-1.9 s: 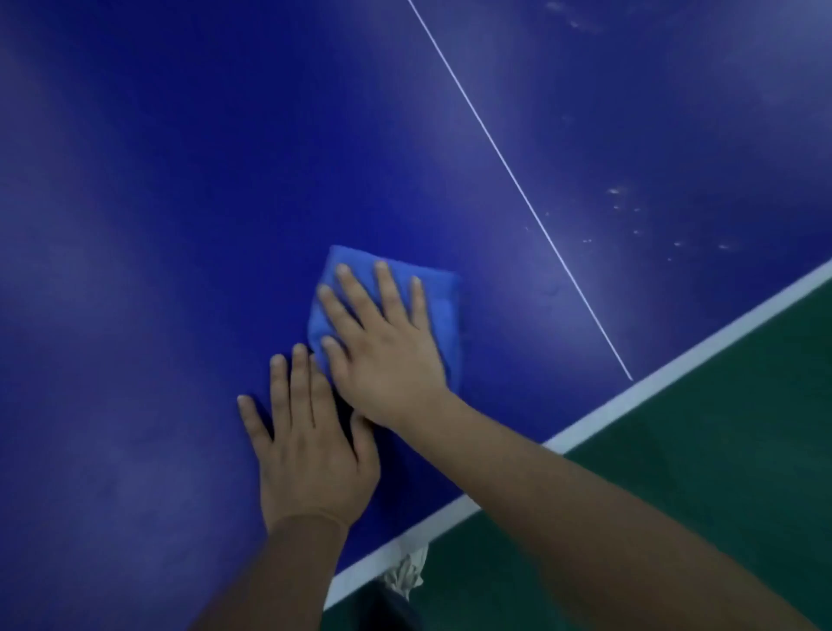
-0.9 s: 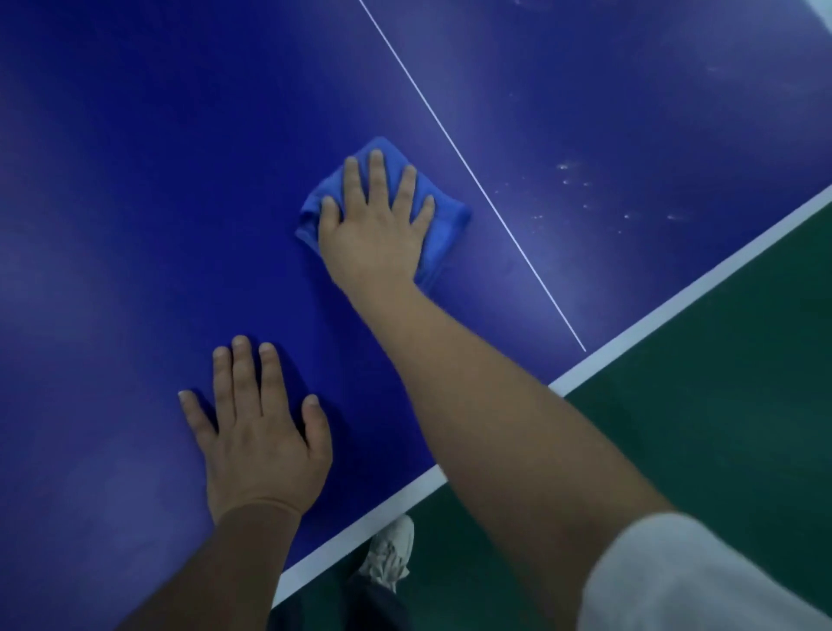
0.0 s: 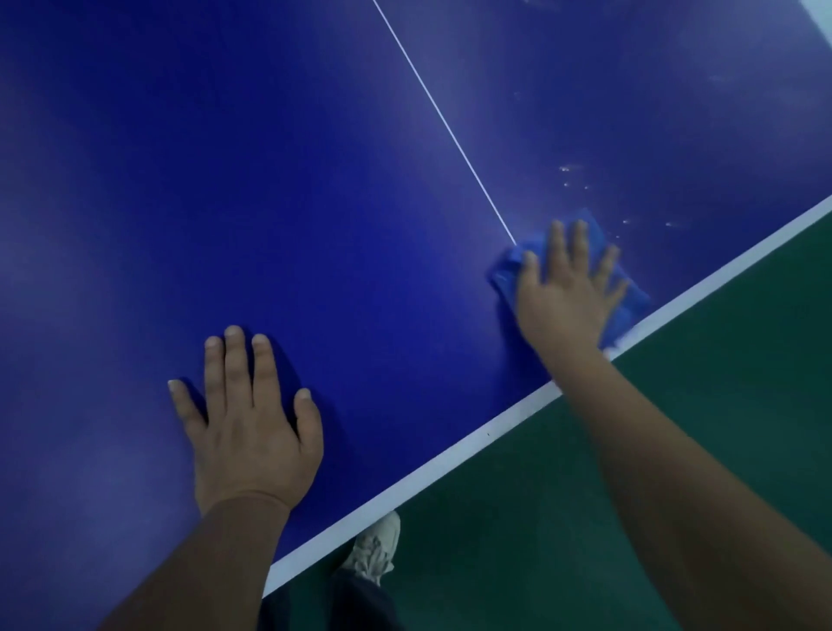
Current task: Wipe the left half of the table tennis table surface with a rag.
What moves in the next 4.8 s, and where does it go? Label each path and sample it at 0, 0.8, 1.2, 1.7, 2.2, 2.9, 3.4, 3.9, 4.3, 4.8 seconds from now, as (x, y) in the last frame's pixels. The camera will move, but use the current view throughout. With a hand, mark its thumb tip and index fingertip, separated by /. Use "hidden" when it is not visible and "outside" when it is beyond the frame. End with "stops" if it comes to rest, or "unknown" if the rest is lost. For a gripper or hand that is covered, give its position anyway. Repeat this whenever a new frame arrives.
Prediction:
blue rag: (571, 286) (574, 301) (599, 311) (597, 272) (680, 240) (729, 229) (480, 211) (556, 241) (680, 173) (618, 157)
left hand: (297, 390)/(249, 340) (297, 390)/(256, 333) (314, 389)/(295, 335) (316, 386)/(287, 339) (480, 308)/(434, 262) (473, 310)/(428, 263) (470, 314)/(423, 264) (472, 316)/(429, 270) stops
right hand: (532, 257)/(561, 229) (540, 275)/(571, 245) (560, 287)/(582, 249) (555, 266)/(562, 225) (648, 229)/(654, 196) (695, 211)/(707, 189) (450, 228)/(431, 192) (522, 245)/(516, 206) (647, 167)/(651, 139) (578, 159)/(581, 128)

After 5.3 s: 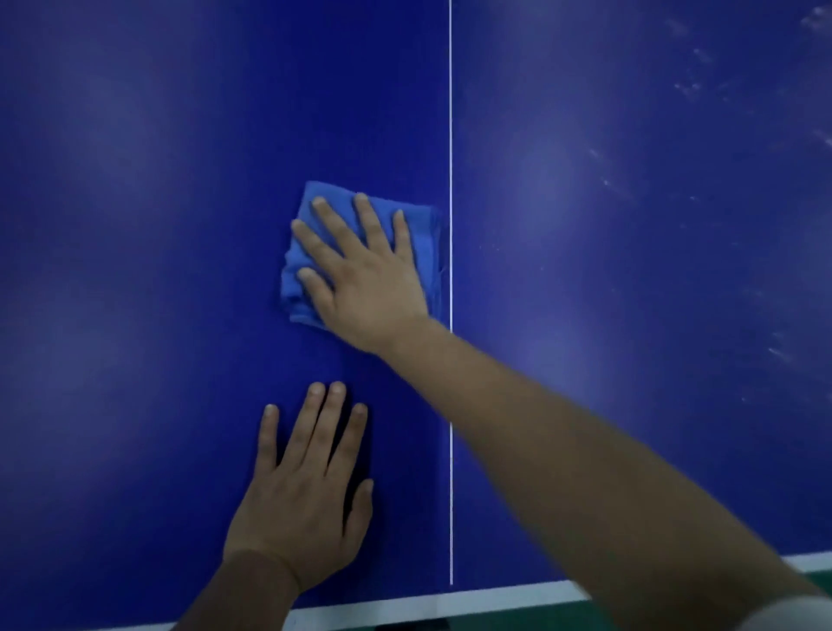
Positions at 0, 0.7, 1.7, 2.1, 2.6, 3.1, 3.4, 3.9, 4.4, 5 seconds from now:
blue rag: (363, 258) (518, 320) (554, 259) (600, 146) (581, 151) (428, 129) (634, 78) (572, 74) (640, 103) (670, 141)
left hand: (361, 479)/(348, 406) (361, 473)/(349, 402) (373, 225)/(337, 178) (373, 228)/(337, 184) (372, 228)/(335, 190) (371, 231)/(335, 193) (369, 231)/(334, 195) (368, 230)/(331, 196) (370, 232)/(332, 199) (374, 231)/(338, 193)
right hand: (308, 274)/(305, 230) (473, 338)/(460, 292) (508, 259)/(505, 223) (570, 135)/(576, 102) (546, 145)/(545, 112) (384, 131)/(374, 96) (606, 55)/(622, 33) (536, 69)/(534, 42) (604, 107)/(597, 79) (631, 148)/(622, 116)

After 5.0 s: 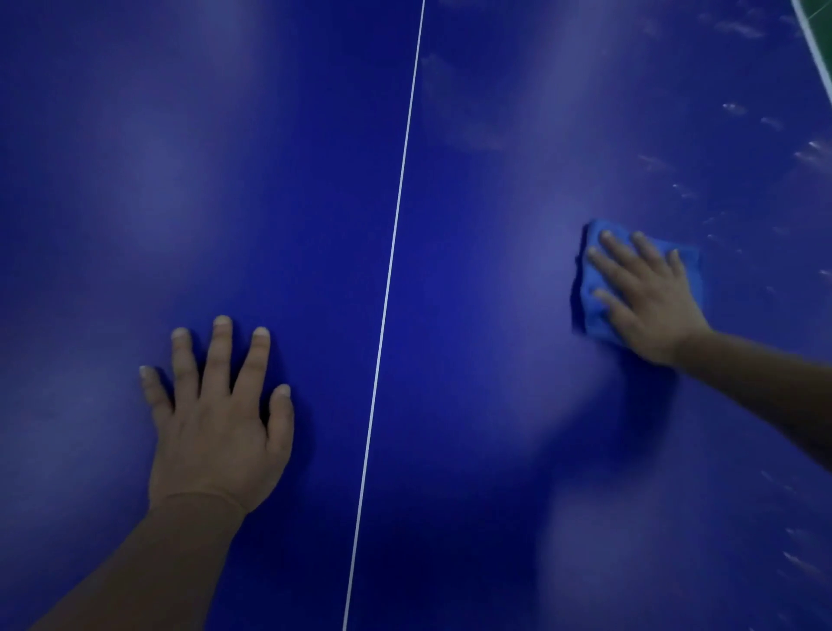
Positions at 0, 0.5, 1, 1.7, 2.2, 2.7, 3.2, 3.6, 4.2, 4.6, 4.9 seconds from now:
blue rag: (642, 286) (625, 571) outside outside outside outside outside outside outside outside outside
left hand: (281, 386)/(255, 334) (282, 388)/(250, 335) outside outside outside outside outside outside stops
right hand: (597, 291)/(591, 251) (573, 595)/(546, 527) outside outside outside outside outside outside outside outside outside

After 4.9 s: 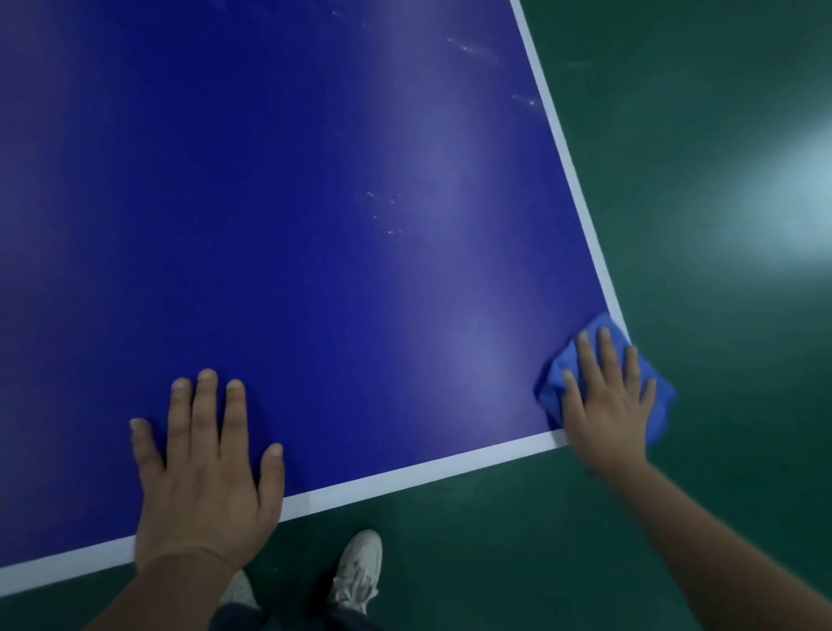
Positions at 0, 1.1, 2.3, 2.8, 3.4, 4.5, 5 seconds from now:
blue rag: (606, 386) (257, 296) (396, 422) (467, 320) (517, 201) (508, 127) (488, 151)
left hand: (268, 442)/(220, 392) (268, 445)/(220, 395) (267, 439)/(225, 381) (348, 338)/(305, 292) (351, 312)/(314, 279) stops
right hand: (566, 374)/(578, 340) (191, 311)/(189, 265) (343, 449)/(343, 393) (425, 315)/(426, 274) (479, 182)/(489, 157) (472, 115)/(479, 92) (458, 167)/(441, 140)

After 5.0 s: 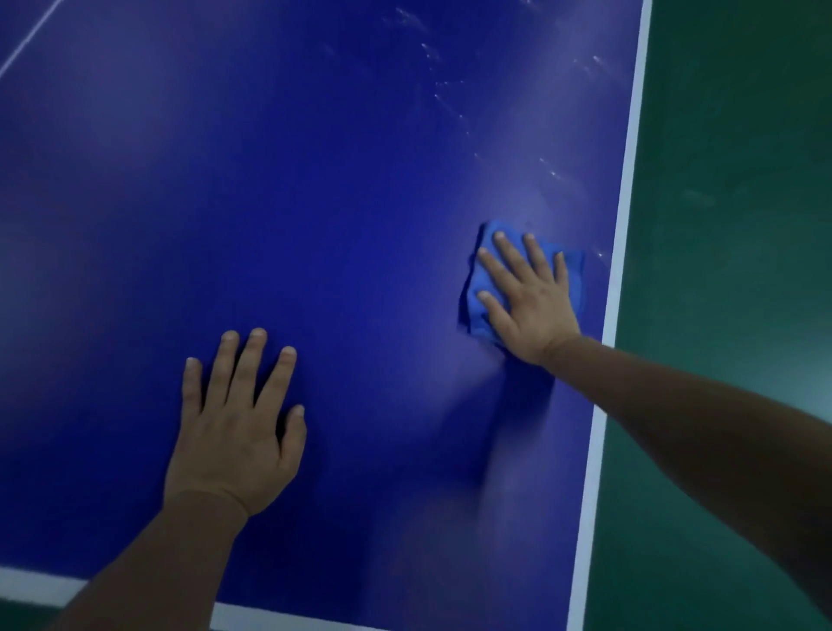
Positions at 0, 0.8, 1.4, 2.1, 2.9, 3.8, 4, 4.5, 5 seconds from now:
blue rag: (524, 288) (583, 287) (589, 242) (546, 269) (396, 143) (567, 163) (562, 234) (556, 227) (536, 187)
left hand: (293, 407)/(277, 351) (461, 412)/(425, 367) (501, 376)/(448, 346) (496, 378)/(444, 351) (491, 313)/(443, 295) (495, 310)/(443, 295) stops
right hand: (484, 293)/(484, 254) (549, 300)/(539, 257) (555, 250)/(546, 212) (520, 293)/(494, 259) (363, 160)/(341, 126) (538, 162)/(533, 128) (544, 268)/(513, 244) (542, 268)/(508, 240) (525, 224)/(486, 202)

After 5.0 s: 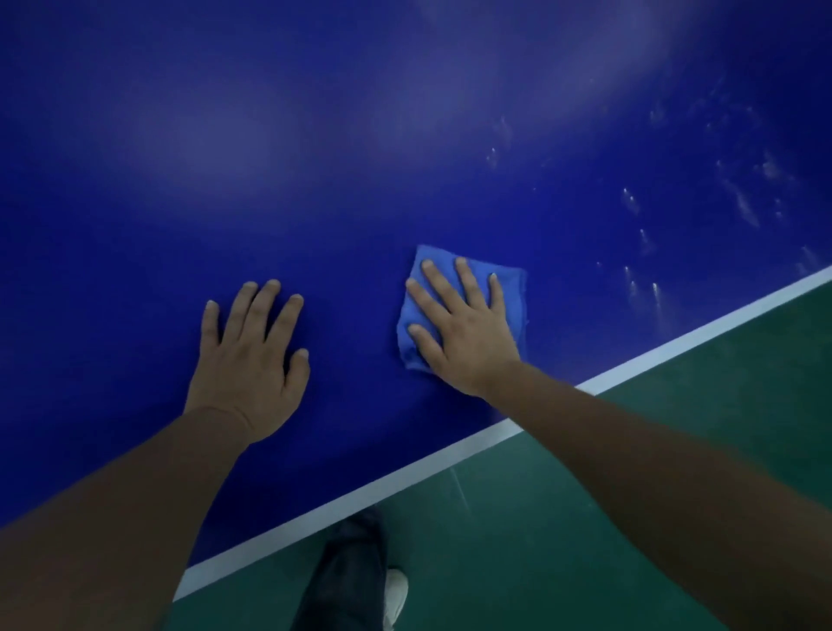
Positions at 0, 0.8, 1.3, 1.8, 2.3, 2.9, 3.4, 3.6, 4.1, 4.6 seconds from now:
blue rag: (462, 314) (516, 119) (510, 123) (381, 124) (402, 130) (408, 93) (383, 60) (433, 15) (345, 32) (417, 18)
left hand: (298, 348)/(286, 298) (341, 200)/(316, 162) (342, 200)/(318, 165) (341, 209)/(319, 181) (342, 206)/(318, 175) (353, 115)/(308, 92) (359, 108)/(313, 88) (361, 108)/(314, 93) (361, 112)/(316, 99) (362, 105)/(315, 90)
right hand: (414, 327)/(413, 286) (479, 111)/(489, 87) (472, 127)/(476, 104) (347, 128)/(336, 106) (371, 148)/(351, 123) (375, 96)/(367, 71) (351, 65)/(339, 43) (406, 15)/outside (313, 30)/(303, 6) (388, 9)/outside

